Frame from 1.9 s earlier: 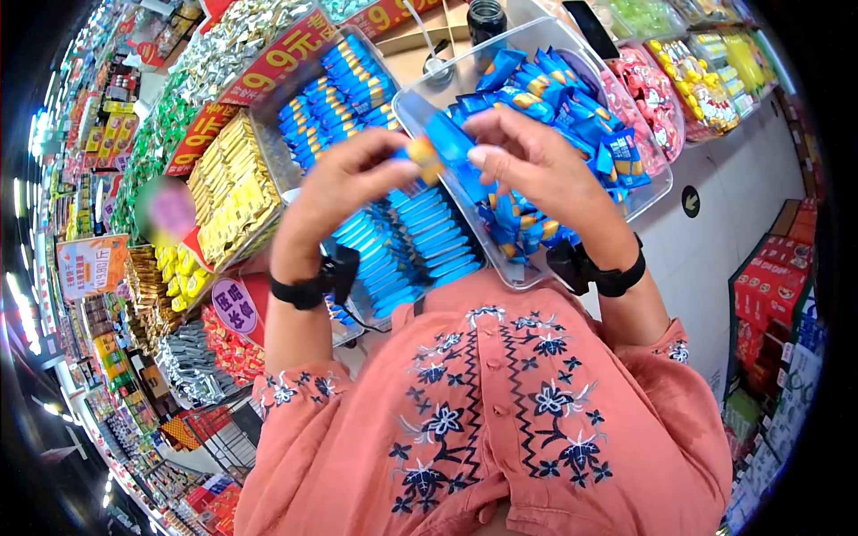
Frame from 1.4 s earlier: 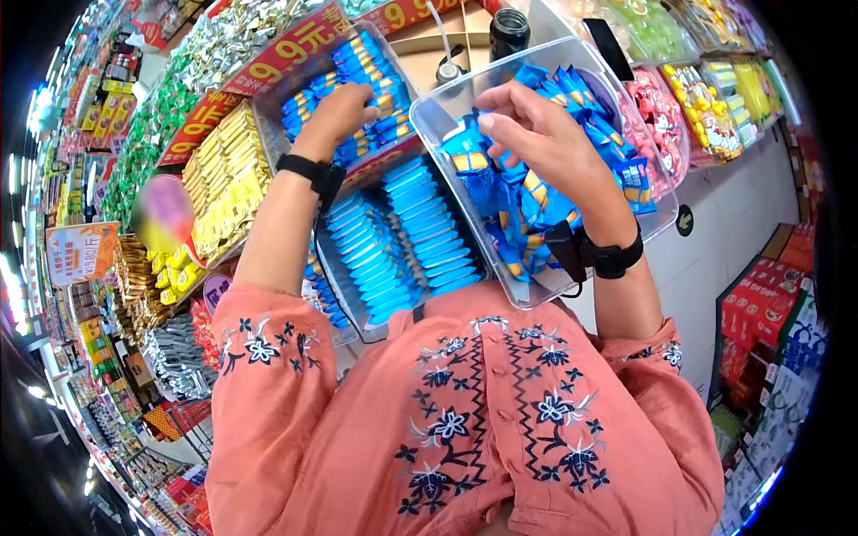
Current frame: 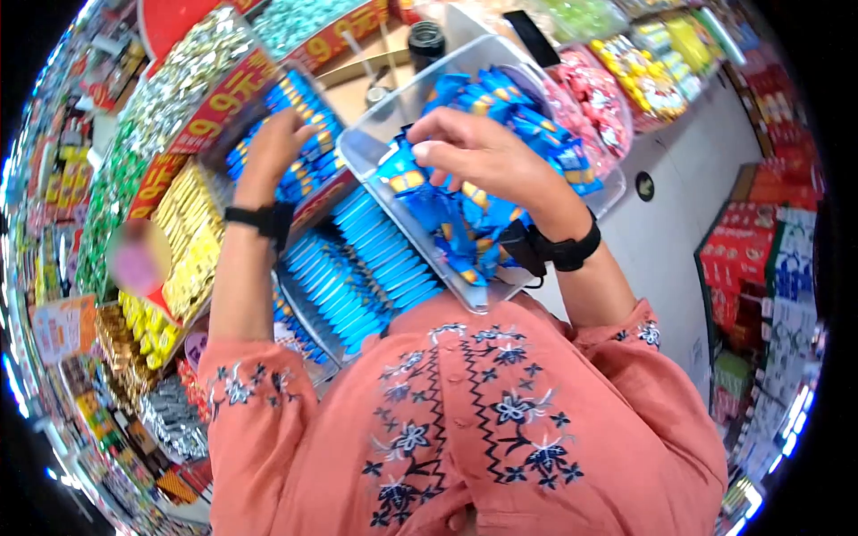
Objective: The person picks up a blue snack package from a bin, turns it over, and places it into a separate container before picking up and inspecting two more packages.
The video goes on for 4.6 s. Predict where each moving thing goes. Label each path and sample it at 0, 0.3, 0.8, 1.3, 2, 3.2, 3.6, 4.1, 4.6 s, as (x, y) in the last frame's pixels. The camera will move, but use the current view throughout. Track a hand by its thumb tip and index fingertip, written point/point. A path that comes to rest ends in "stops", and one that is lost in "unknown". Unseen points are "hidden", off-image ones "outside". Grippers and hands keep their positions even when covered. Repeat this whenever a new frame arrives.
blue snack package: (576, 166) (576, 166) (581, 175) (579, 157) (365, 177) (306, 170) (316, 147) (322, 142) (325, 144)
left hand: (312, 129)/(301, 129) (311, 160)/(310, 157) (344, 204)/(347, 202) (359, 210)/(365, 205) (371, 195)/(376, 177) (304, 192)/(303, 177) (320, 157)/(307, 145) (320, 149)/(312, 137) (323, 145)/(317, 137)
right hand: (420, 151)/(416, 149) (515, 110)/(511, 100) (577, 147)/(571, 135) (587, 138)/(580, 120) (412, 161)/(404, 156) (402, 172)/(398, 167) (402, 158)/(401, 160) (404, 155)/(403, 160) (426, 141)/(423, 146)

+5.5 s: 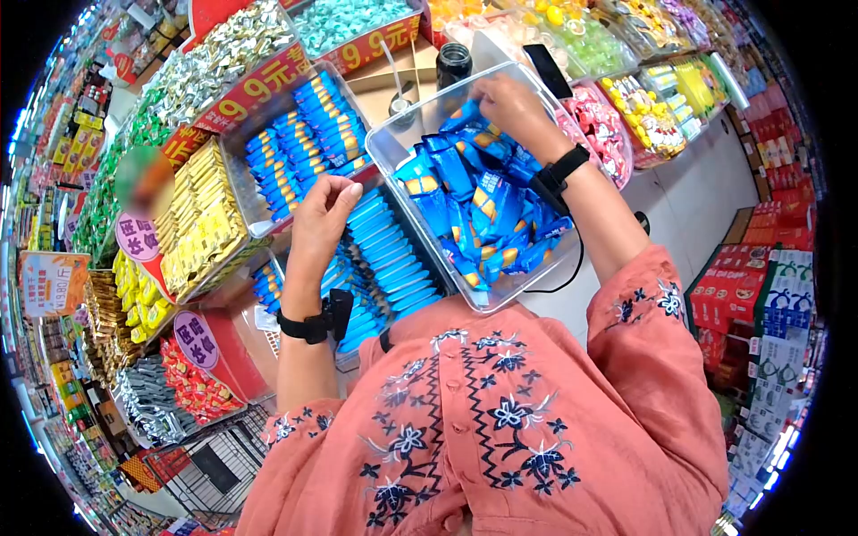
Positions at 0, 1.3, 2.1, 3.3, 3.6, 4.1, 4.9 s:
blue snack package: (465, 115) (398, 183) (338, 149) (351, 142) (350, 145) hidden hidden
left hand: (358, 186)/(354, 190) (354, 182)/(385, 177) (333, 174)/(326, 165) (346, 156)/(340, 140) (347, 159)/(338, 145) (328, 131)/(315, 127) (368, 202)/(375, 202)
right hand: (484, 97)/(479, 91) (436, 165)/(431, 147) (433, 148)/(423, 141) (429, 129)/(424, 133) (431, 130)/(428, 134) (467, 109)/(459, 109) (489, 146)/(489, 130)

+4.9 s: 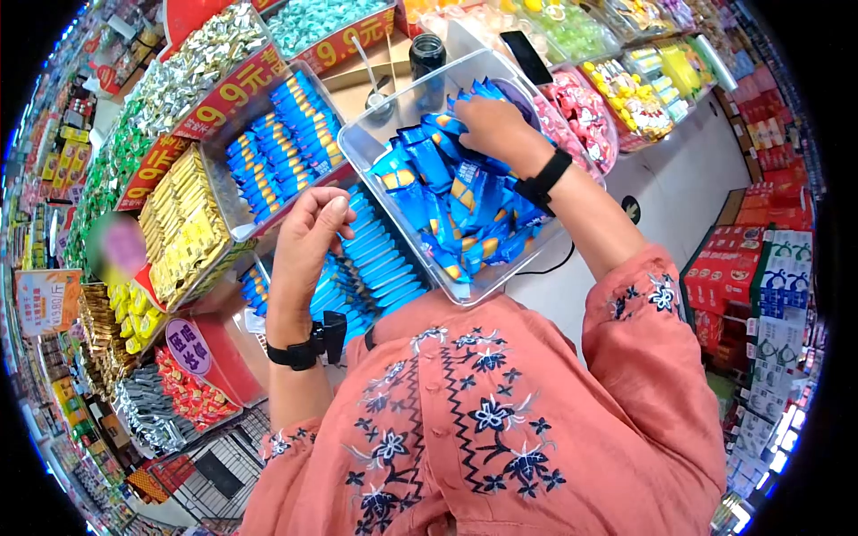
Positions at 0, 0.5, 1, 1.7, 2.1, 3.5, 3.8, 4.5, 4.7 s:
blue snack package: hidden hidden (463, 122) (390, 157) (360, 173) (306, 150) (317, 154) (331, 157) (333, 160)
left hand: (338, 200)/(346, 199) (362, 216)/(367, 215) (365, 227)/(369, 227) (386, 170)/(403, 157) (356, 188)/(366, 170) (302, 161)/(302, 155) (314, 157)/(306, 150) (322, 163)/(310, 157) (321, 168)/(308, 162)
right hand: (465, 136)/(464, 119) (471, 124)/(472, 115) (471, 110)/(476, 109) (431, 196)/(435, 186) (425, 168)/(413, 157) (387, 158)/(381, 152) (389, 152)/(386, 152) (390, 151)/(391, 154) (398, 149)/(397, 150)

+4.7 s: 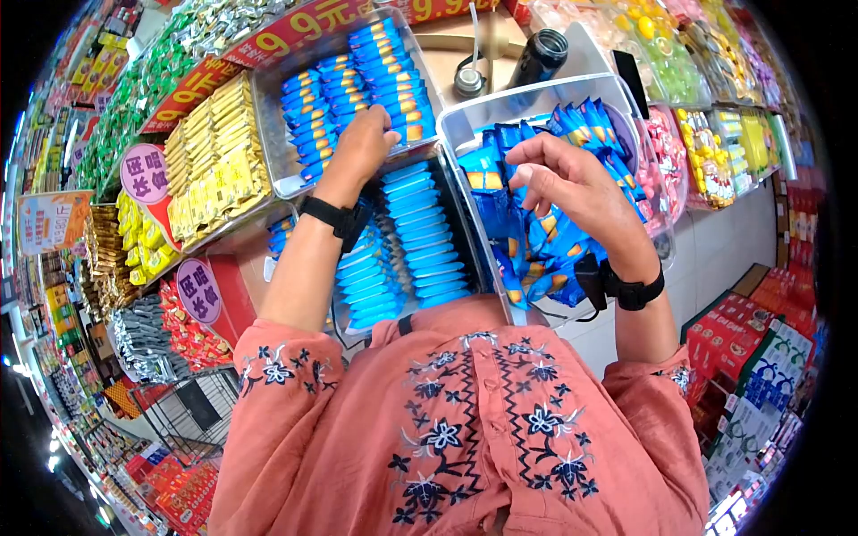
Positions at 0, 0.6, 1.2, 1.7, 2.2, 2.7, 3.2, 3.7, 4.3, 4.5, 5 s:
blue snack package: hidden hidden (525, 246) (526, 223) (365, 258) (345, 208) (366, 194) (371, 174) (314, 54) (324, 45) (332, 48)
left hand: (397, 137)/(383, 127) (401, 136)/(392, 129) (416, 203)/(411, 193) (379, 240)/(389, 231) (316, 238)/(337, 212) (303, 222)/(317, 193) (325, 210)/(328, 167) (358, 196)/(367, 167) (311, 61)/(301, 51) (321, 56)/(310, 45) (326, 57)/(320, 46)
right hand: (524, 172)/(514, 166) (553, 206)/(542, 196) (520, 256)/(508, 239) (552, 255)/(550, 243) (381, 271)/(375, 228) (380, 221)/(378, 209) (408, 201)/(401, 195) (407, 174)/(397, 158) (462, 148)/(451, 139) (464, 152)/(454, 145) (466, 152)/(455, 148)

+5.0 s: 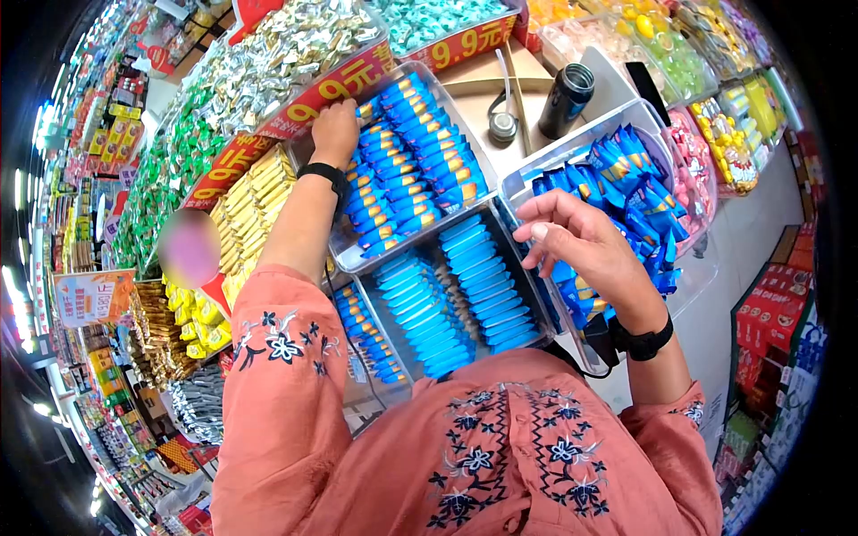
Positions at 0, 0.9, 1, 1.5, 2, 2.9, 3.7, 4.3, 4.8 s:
blue snack package: hidden hidden hidden hidden hidden (633, 203) (620, 199) (555, 274) (532, 263)
left hand: (360, 122)/(351, 111) (355, 114)/(353, 109) (354, 113)/(354, 108) (357, 114)/(359, 106) (362, 127)/(366, 105) (446, 283)/(451, 260) (473, 313)/(476, 295) (519, 298)/(519, 270) (501, 292)/(498, 262)
right hand: (538, 227)/(523, 218) (536, 231)/(522, 222) (535, 232)/(521, 224) (535, 236)/(521, 227) (557, 249)/(543, 241) (643, 195)/(636, 179) (634, 202)/(638, 205) (605, 296)/(587, 282) (582, 273)/(564, 262)

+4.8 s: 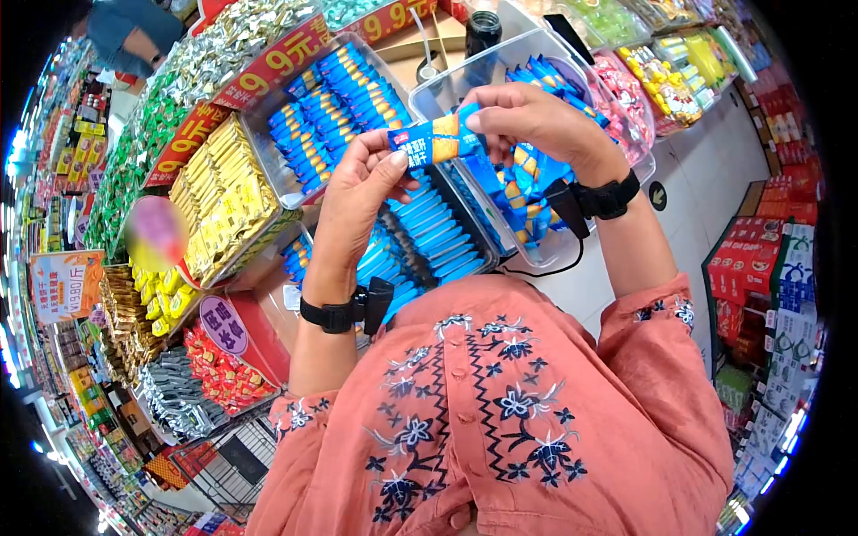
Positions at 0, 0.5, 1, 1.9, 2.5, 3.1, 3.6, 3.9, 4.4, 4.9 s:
blue snack package: (436, 139) (422, 157) (296, 83) (307, 84) (311, 81) (311, 84) (306, 85) stops
blue snack package: hidden hidden hidden hidden hidden hidden (482, 166) (483, 168) (481, 116) (416, 145)
left hand: (401, 151)/(401, 138) (410, 163)/(413, 150) (295, 89)/(283, 83) (303, 93)/(296, 83) (303, 83)/(302, 70) (308, 82)/(309, 72) (337, 48)/(333, 33) (382, 160)/(381, 146) (378, 170)/(388, 167) (375, 156)/(412, 152)
right hand: (469, 120)/(460, 127) (443, 135)/(439, 144) (471, 86)/(462, 96) (471, 93)/(464, 104) (469, 96)/(462, 107) (490, 91)/(482, 100) (484, 147)/(480, 134) (484, 167)/(481, 150) (501, 107)/(507, 105) (443, 136)/(428, 126)

